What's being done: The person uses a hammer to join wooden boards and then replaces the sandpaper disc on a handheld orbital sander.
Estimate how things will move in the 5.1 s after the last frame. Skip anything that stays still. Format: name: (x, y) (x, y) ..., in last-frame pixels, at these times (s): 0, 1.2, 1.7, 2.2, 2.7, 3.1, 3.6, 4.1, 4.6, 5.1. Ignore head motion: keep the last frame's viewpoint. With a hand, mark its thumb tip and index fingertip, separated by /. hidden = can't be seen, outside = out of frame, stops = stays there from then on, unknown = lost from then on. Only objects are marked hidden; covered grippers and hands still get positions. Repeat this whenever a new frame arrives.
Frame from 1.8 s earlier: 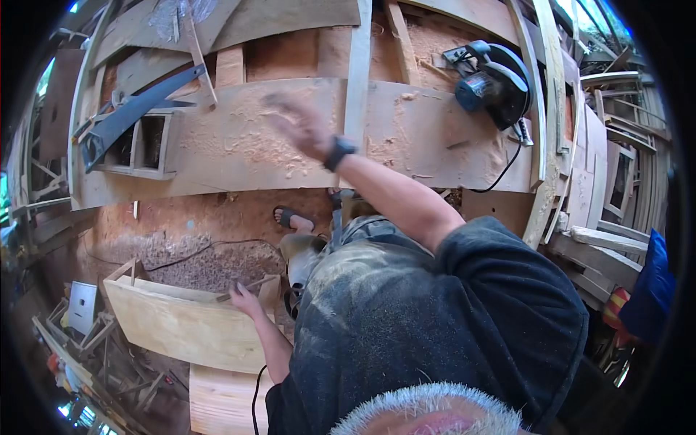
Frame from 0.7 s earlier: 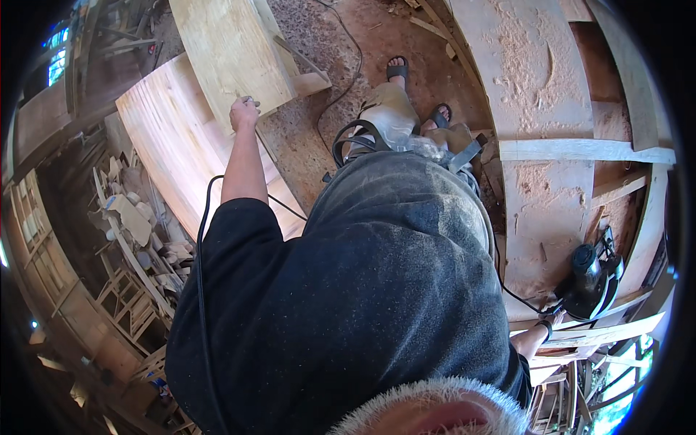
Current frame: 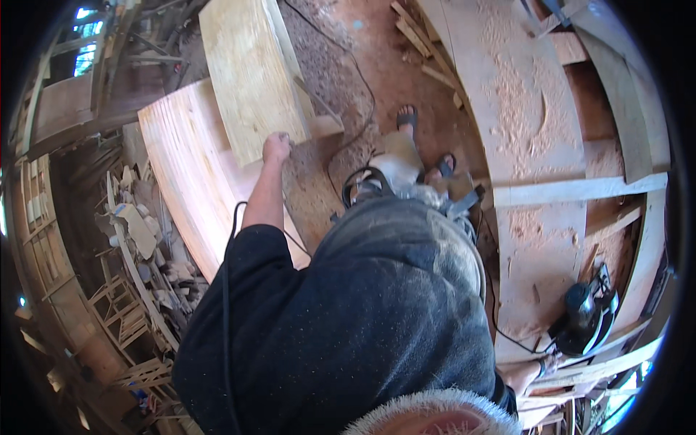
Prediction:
red-handled claw hammer: hidden (618, 375) (644, 257) (420, 123) (377, 125) (363, 136) (358, 141) (349, 137) (354, 131) (342, 133)
left hand: (287, 135)/(286, 135) (282, 139)/(283, 141) (263, 122)/(265, 125) (273, 146)/(271, 147) (311, 102)/(309, 101) (323, 110)/(323, 108) (326, 118)/(325, 118) stops
right hand: (553, 333)/(558, 338) (620, 352)/(605, 355) (635, 238)/(626, 242) (411, 155)/(416, 152) (367, 145)/(369, 150) (353, 148)/(357, 151) (346, 154)/(353, 155) (338, 150)/(353, 140) (338, 144)/(355, 133) (339, 145)/(355, 134)

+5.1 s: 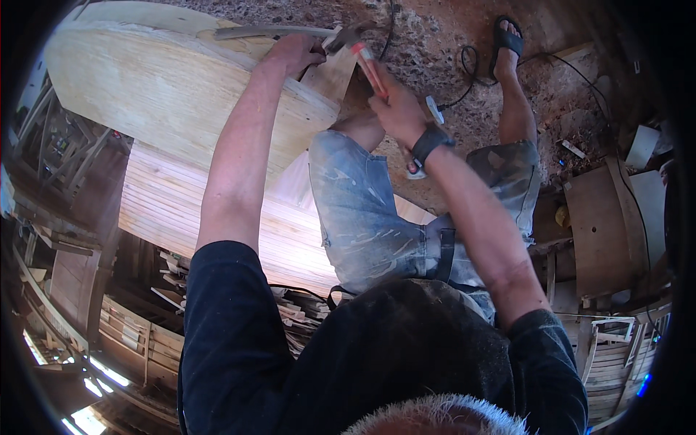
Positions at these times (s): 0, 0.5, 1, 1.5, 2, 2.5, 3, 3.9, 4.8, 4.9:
red-handled claw hammer: (369, 65) (374, 58) (402, 44) (419, 42) (364, 72) (365, 63) (393, 63) (370, 5) (369, 60) (368, 58)
left hand: (320, 58)/(319, 55) (234, 31)/(209, 23) unknown
right hand: (379, 89)/(393, 53) (377, 89)/(384, 50) (387, 86)/(403, 48) (398, 78)/(422, 47) (372, 110)/(374, 74) (373, 97)/(376, 62) (391, 94)/(402, 59) (380, 24)/outside (381, 92)/(381, 58) (383, 87)/(380, 54)

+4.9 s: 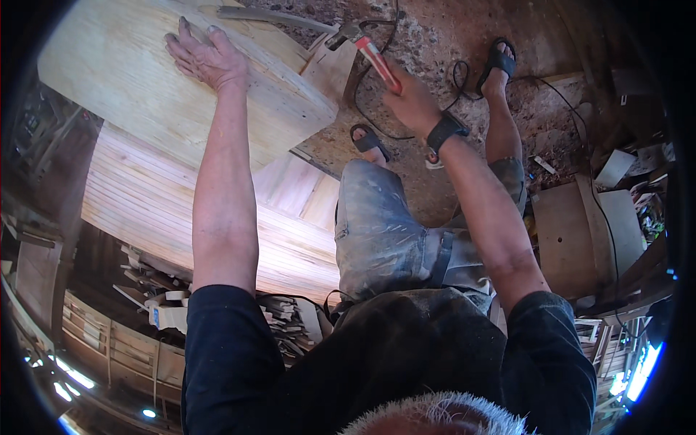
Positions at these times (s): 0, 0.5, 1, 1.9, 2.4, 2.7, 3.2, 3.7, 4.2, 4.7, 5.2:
red-handled claw hammer: (375, 60) (390, 48) (410, 37) (379, 55) (404, 38) (384, 51) (417, 44) (361, 72) (367, 67) (395, 65) (419, 49)
right hand: (386, 92)/(387, 58) (390, 83)/(400, 49) (398, 71)/(414, 39) (390, 85)/(388, 53) (392, 76)/(405, 42) (386, 84)/(393, 53) (395, 85)/(410, 58) (375, 94)/(381, 63) (372, 100)/(377, 69) (386, 99)/(396, 69) (391, 87)/(408, 57)

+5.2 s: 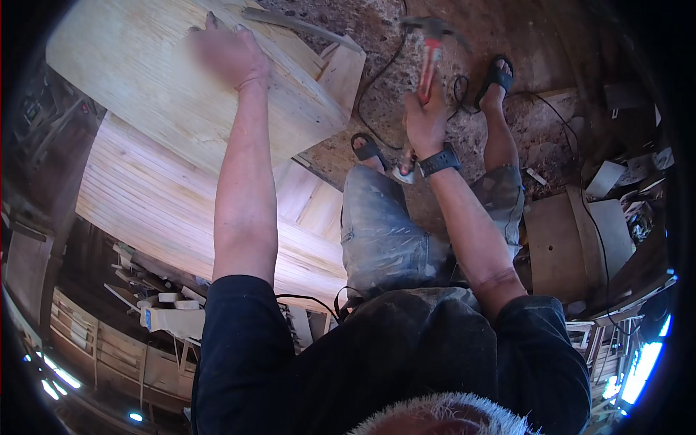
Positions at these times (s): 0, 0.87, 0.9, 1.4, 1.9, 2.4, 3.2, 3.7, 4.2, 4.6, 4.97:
red-handled claw hammer: (430, 65) (405, 82) (385, 85) (369, 78) (407, 62) (416, 74) (387, 79) (400, 74) (379, 80) (364, 89) (379, 75)
right hand: (402, 99)/(418, 72) (383, 107)/(404, 75) (382, 106)/(402, 75) (374, 107)/(383, 73) (392, 101)/(411, 72) (390, 108)/(407, 79) (385, 109)/(394, 82) (391, 109)/(391, 86) (381, 110)/(378, 97) (376, 117)/(379, 111) (382, 103)/(387, 97)

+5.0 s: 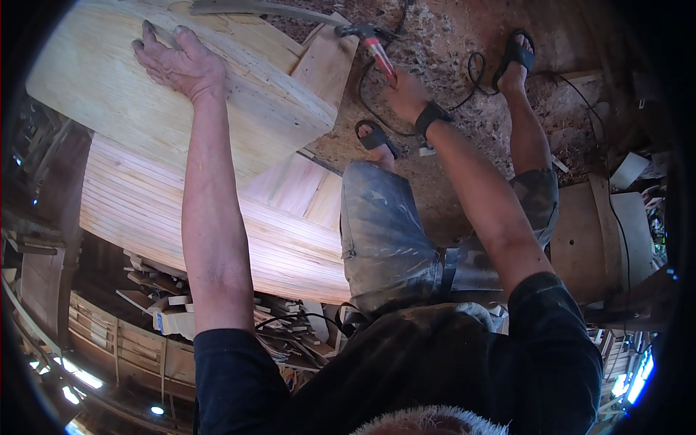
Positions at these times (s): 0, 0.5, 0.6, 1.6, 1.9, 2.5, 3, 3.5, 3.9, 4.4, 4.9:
red-handled claw hammer: (378, 55) (375, 75) (379, 63) (387, 65) (372, 69) (384, 59) (363, 66) (374, 57) (378, 57) (421, 38) (362, 65)
right hand: (385, 88)/(391, 80) (389, 109)/(394, 102) (386, 95)/(392, 88) (397, 98)/(401, 92) (391, 101)/(397, 92) (380, 98)/(389, 69) (387, 83)/(387, 61) (385, 87)/(384, 61) (381, 85)/(379, 60) (404, 77)/(405, 59) (374, 87)/(375, 58)

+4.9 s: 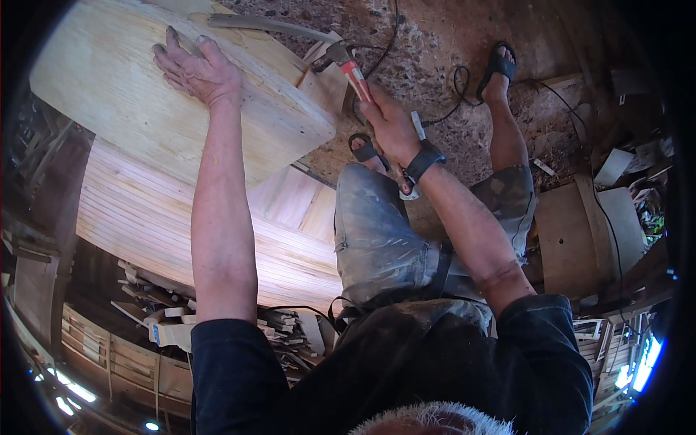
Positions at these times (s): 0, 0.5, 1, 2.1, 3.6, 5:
red-handled claw hammer: (356, 79) (377, 66) (408, 61) (376, 80) (358, 82) (549, 164)
left hand: (209, 35)/(169, 33) (209, 35)/(169, 32) (210, 33)/(168, 32) (210, 34)/(170, 32) (210, 33)/(171, 33) (315, 111)/(285, 92)
right hand: (366, 98)/(367, 73) (381, 95)/(383, 75) (389, 88)/(397, 66) (373, 111)/(378, 90) (367, 108)/(365, 88) (534, 192)/(538, 177)

